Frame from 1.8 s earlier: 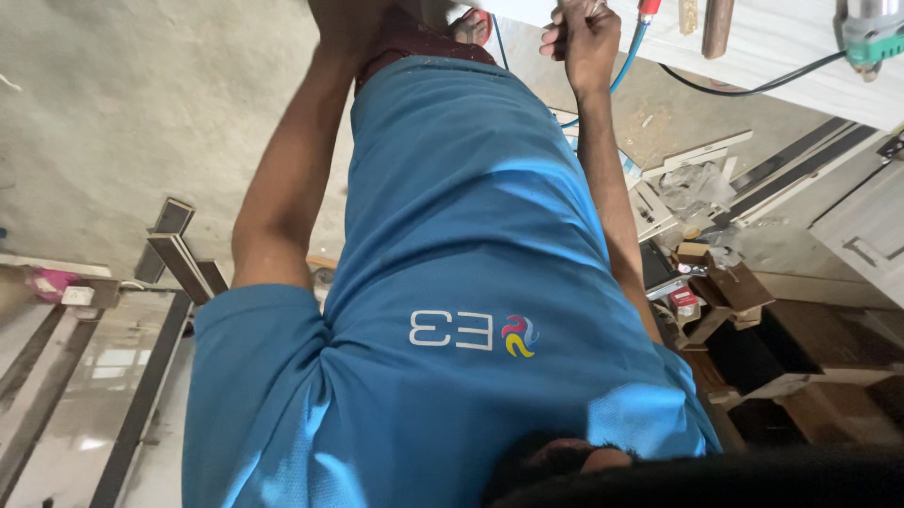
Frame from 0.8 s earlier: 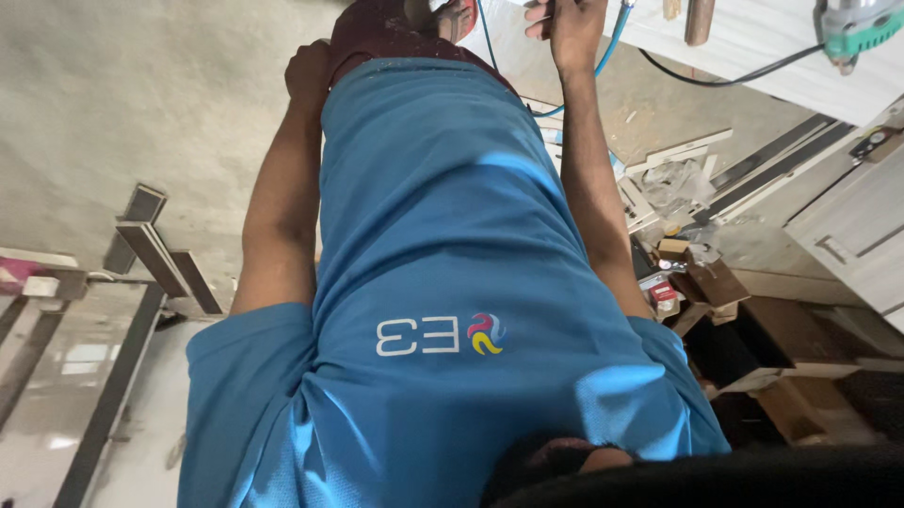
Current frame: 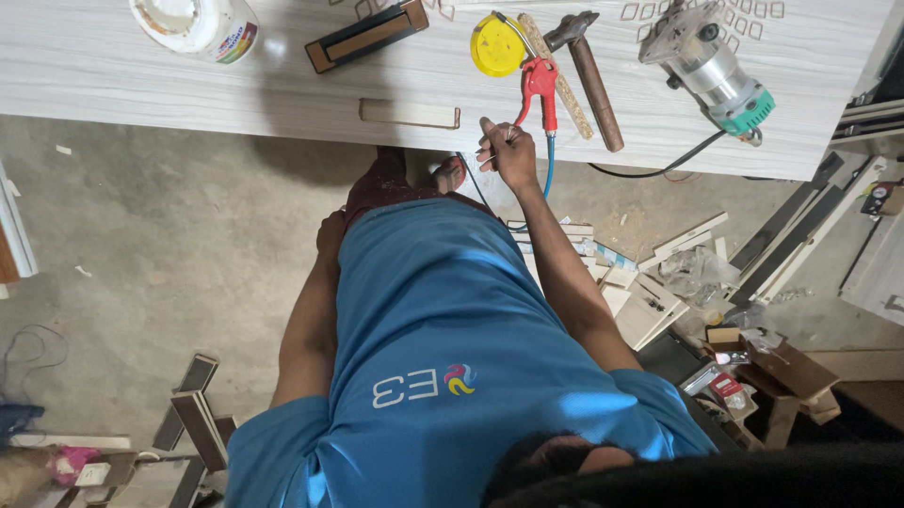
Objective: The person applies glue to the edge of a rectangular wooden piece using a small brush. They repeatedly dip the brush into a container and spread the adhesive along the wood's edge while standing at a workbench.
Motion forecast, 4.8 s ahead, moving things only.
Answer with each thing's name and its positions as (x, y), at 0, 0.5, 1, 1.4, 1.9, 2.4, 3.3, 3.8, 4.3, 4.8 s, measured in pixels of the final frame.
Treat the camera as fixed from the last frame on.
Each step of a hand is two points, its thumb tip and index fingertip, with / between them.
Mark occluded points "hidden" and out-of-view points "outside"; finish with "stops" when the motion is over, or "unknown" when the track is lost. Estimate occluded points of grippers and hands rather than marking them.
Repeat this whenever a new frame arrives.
white plastic glue jar: (195, 25) (195, 25) (195, 25) (195, 25) (195, 25) (195, 25) (195, 25) (246, 38) (292, 48) (351, 71)
wooden glue applicator stick: (558, 79) (558, 79) (558, 79) (558, 79) hidden hidden hidden hidden (548, 84) (412, 110)
left hand: (359, 203)/(353, 211) (367, 198)/(357, 201) (363, 195)/(352, 203) (354, 199)/(339, 216) (362, 205)/(350, 219) (388, 198)/(371, 202) (295, 98)/(233, 82) unknown
right hand: (485, 118)/(481, 142) (486, 117)/(484, 143) (483, 118)/(481, 142) (480, 120)/(478, 144) (478, 135)/(470, 144) (494, 129)/(481, 138) (532, 145)/(525, 153) unknown

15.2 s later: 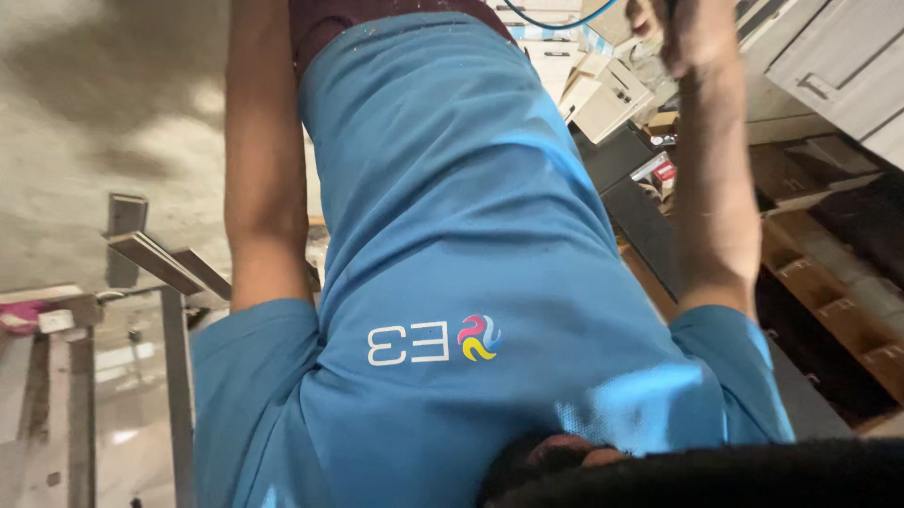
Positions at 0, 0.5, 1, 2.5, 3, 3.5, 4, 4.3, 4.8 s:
black rectangular recessed door handle: hidden hidden hidden (663, 13) (693, 17) outside (734, 19) (669, 10) (690, 53)
wooden glue applicator stick: hidden (595, 39) (620, 16) outside outside outside outside (703, 5) (694, 30)

